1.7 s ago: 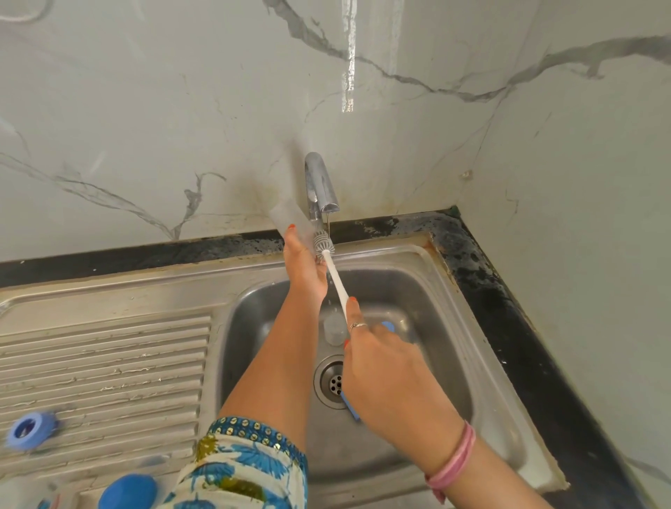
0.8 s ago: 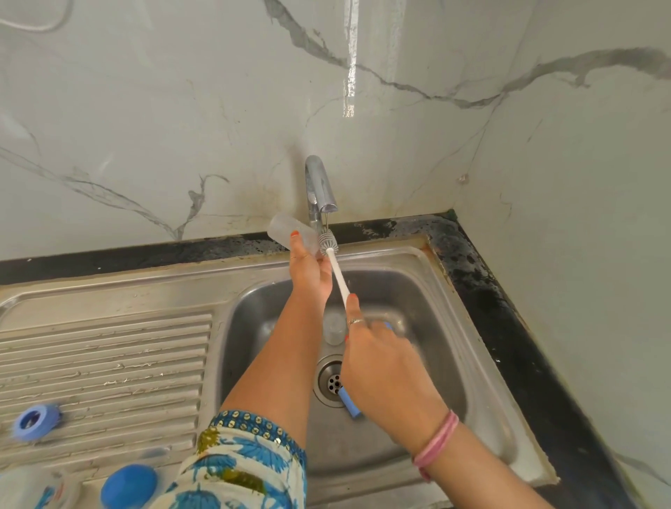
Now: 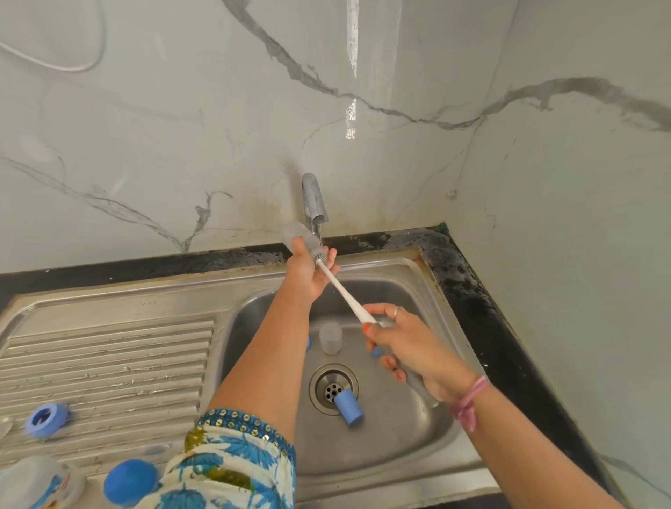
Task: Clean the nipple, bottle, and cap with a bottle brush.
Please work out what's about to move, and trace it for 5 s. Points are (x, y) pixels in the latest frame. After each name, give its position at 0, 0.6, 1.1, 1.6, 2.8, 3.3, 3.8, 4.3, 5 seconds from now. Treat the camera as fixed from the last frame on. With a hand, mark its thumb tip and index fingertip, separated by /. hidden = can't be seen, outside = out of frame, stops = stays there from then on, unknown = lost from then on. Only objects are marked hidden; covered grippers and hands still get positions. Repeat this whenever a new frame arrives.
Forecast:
white and grey bottle brush: (363, 315) (369, 318) (368, 312) (365, 292) (418, 312) (392, 328) (378, 338) (334, 376) (256, 419)
clear plastic baby bottle: (302, 240) (299, 241) (315, 238) (311, 244) (305, 253) (300, 280) (292, 303) (256, 347) (83, 400)
left hand: (302, 238)/(320, 246) (302, 232)/(316, 242) (325, 229)/(339, 246) (331, 238)/(327, 256) (325, 246)/(325, 255) (297, 267)/(309, 278) (305, 313)/(270, 288) (265, 370)/(237, 330) (83, 414)/(57, 359)
right hand: (367, 324)/(363, 310) (376, 327)/(367, 315) (373, 323)/(366, 316) (386, 313)/(368, 275) (432, 330)/(417, 304) (401, 344)/(389, 326) (392, 352)/(381, 338) (359, 394)/(346, 370) (260, 444)/(254, 420)

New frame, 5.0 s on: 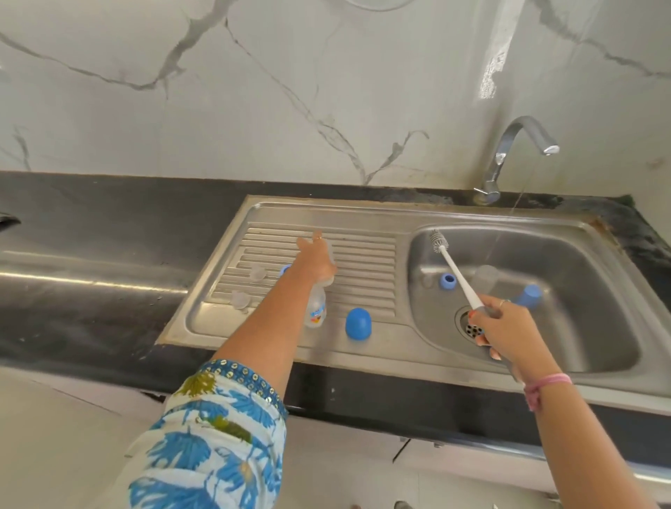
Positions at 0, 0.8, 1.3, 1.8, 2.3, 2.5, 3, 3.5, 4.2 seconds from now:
white and grey bottle brush: (473, 298) (477, 303) (545, 308) (584, 307) (576, 297) (589, 287) (591, 273) (605, 267) (575, 254)
tall light blue bottle cap: (497, 340) (497, 340) (497, 340) (497, 340) (505, 339) (511, 301) (506, 223) (499, 215) (502, 212)
left hand: (331, 270)/(314, 230) (348, 253)/(311, 229) (418, 233)/(403, 211) (500, 322)/(478, 309) (508, 350)/(497, 332) (517, 298)/(504, 297) (507, 216)/(504, 219) (483, 202)/(496, 218) (509, 196)/(504, 209)
right hand: (476, 316)/(469, 300) (478, 319)/(473, 303) (545, 323)/(545, 306) (594, 320)/(583, 307) (585, 307)/(570, 293) (597, 298)/(587, 285) (599, 285)/(591, 273) (613, 276)/(604, 266) (583, 263)/(574, 245)

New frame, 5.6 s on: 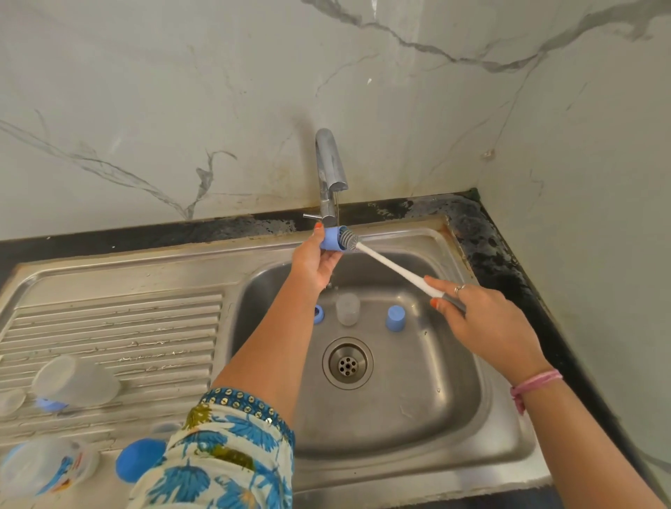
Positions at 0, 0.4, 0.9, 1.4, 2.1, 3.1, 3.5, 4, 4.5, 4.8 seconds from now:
white and grey bottle brush: (425, 287) (426, 287) (430, 289) (411, 301) (412, 312) (420, 291) (392, 291) (399, 276) (388, 286) (385, 284)
tall light blue bottle cap: (334, 238) (333, 240) (352, 244) (347, 245) (345, 242) (345, 243) (337, 243) (346, 238) (333, 233) (334, 232)
left hand: (328, 229)/(332, 236) (327, 226)/(330, 234) (345, 235)/(351, 238) (344, 228)/(348, 239) (339, 228)/(349, 237) (357, 252)/(341, 238) (348, 253)/(337, 241) (359, 248)/(338, 227) (348, 243)/(324, 227) (350, 239)/(324, 228)
right hand: (436, 300)/(423, 277) (441, 301)/(425, 278) (443, 300)/(429, 277) (419, 309)/(407, 284) (420, 323)/(403, 299) (425, 296)/(413, 274) (399, 298)/(390, 276) (405, 286)/(400, 262) (394, 298)/(391, 269) (392, 297)/(389, 269)

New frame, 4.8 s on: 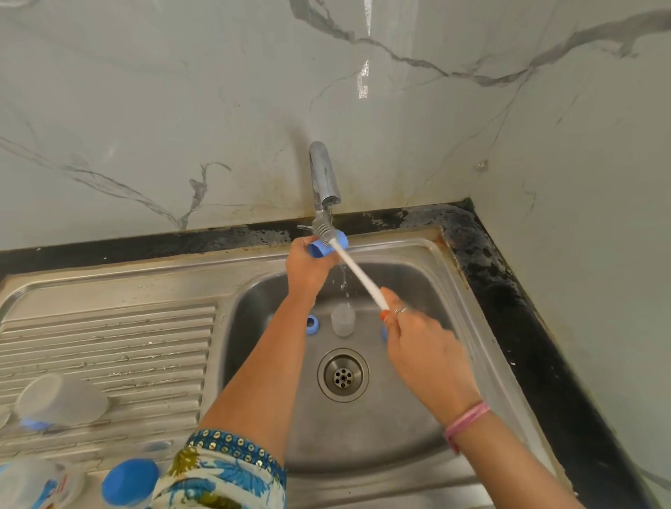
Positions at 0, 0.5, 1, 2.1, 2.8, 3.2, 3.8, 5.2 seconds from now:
white and grey bottle brush: (379, 298) (402, 294) (394, 308) (374, 301) (373, 331) (403, 301) (395, 317) (405, 326)
tall light blue bottle cap: (328, 245) (333, 247) (322, 252) (325, 256) (305, 261) (328, 262) (328, 264) (318, 244)
left hand: (344, 251)/(318, 240) (346, 254)/(326, 232) (316, 244)/(323, 245) (314, 236)/(328, 249) (293, 242)/(317, 247) (334, 249)/(333, 259) (325, 257)/(329, 254) (318, 237)/(317, 243)
right hand: (386, 311)/(383, 282) (406, 302)/(403, 281) (397, 318)/(391, 295) (377, 306)/(372, 285) (377, 344)/(372, 316) (407, 308)/(399, 290) (401, 325)/(390, 315) (413, 331)/(400, 318)

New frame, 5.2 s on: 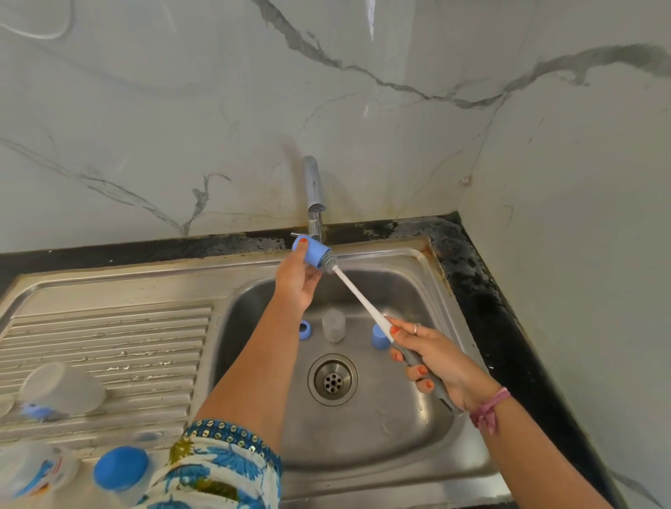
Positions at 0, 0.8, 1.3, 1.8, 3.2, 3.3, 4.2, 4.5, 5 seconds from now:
white and grey bottle brush: (385, 325) (342, 342) (312, 349) (315, 352) (374, 341) (373, 342) (397, 342) (401, 340) (380, 340)
tall light blue bottle cap: (311, 251) (240, 304) (154, 360) (141, 395) (134, 388) stops
clear silicone nipple: hidden (266, 347) (266, 347) (266, 347) hidden hidden (316, 281) (326, 280) (324, 266)
left hand: (309, 243)/(309, 249) (246, 320)/(235, 297) (150, 359)/(142, 336) (135, 397)/(118, 383) (284, 344)/(287, 333) (286, 343)/(286, 334) (317, 274)/(320, 278) (327, 273)/(332, 273) (333, 251)/(335, 250)
right hand: (392, 330)/(380, 318) (353, 356)/(338, 343) (319, 360)/(304, 342) (320, 365)/(311, 343) (375, 347)/(371, 332) (374, 349)/(370, 335) (401, 353)/(394, 331) (407, 352)/(399, 320) (386, 343)/(376, 339)

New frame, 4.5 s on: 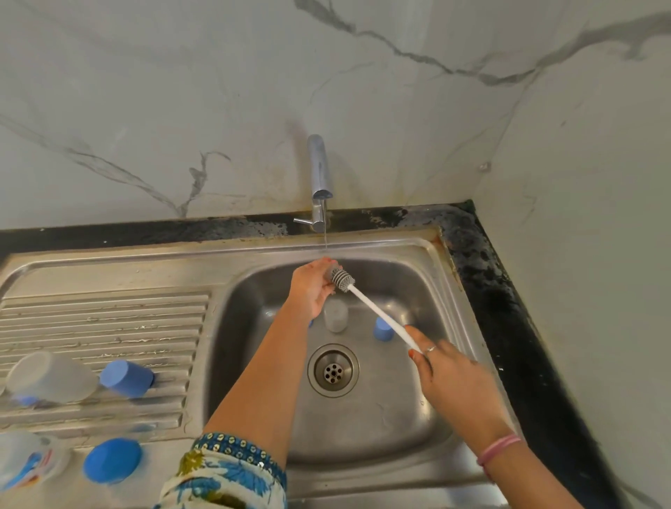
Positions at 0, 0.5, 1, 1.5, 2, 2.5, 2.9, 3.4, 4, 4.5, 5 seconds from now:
white and grey bottle brush: (407, 338) (384, 338) (391, 340) (393, 341) (389, 333) (390, 330) (400, 343) (421, 339) (393, 327) (386, 346) (340, 369)
clear silicone nipple: (329, 272) (327, 257) (325, 256) (328, 260) (333, 254) (337, 250) (330, 268) (329, 258) (323, 259) hidden hidden
left hand: (330, 263)/(335, 264) (337, 240)/(340, 239) (330, 239)/(333, 250) (322, 240)/(328, 252) (331, 247)/(337, 250) (333, 237)/(340, 246) (321, 253)/(329, 260) (329, 247)/(336, 253) (325, 250)/(322, 256) (324, 304)/(313, 312) (289, 339)/(274, 321)
right hand: (412, 352)/(406, 317) (392, 343)/(380, 337) (400, 346)/(385, 345) (401, 347)/(385, 345) (396, 341)/(385, 331) (398, 335)/(387, 323) (408, 351)/(399, 330) (423, 344)/(416, 334) (394, 342)/(387, 311) (391, 363)/(374, 349) (349, 387)/(340, 391)

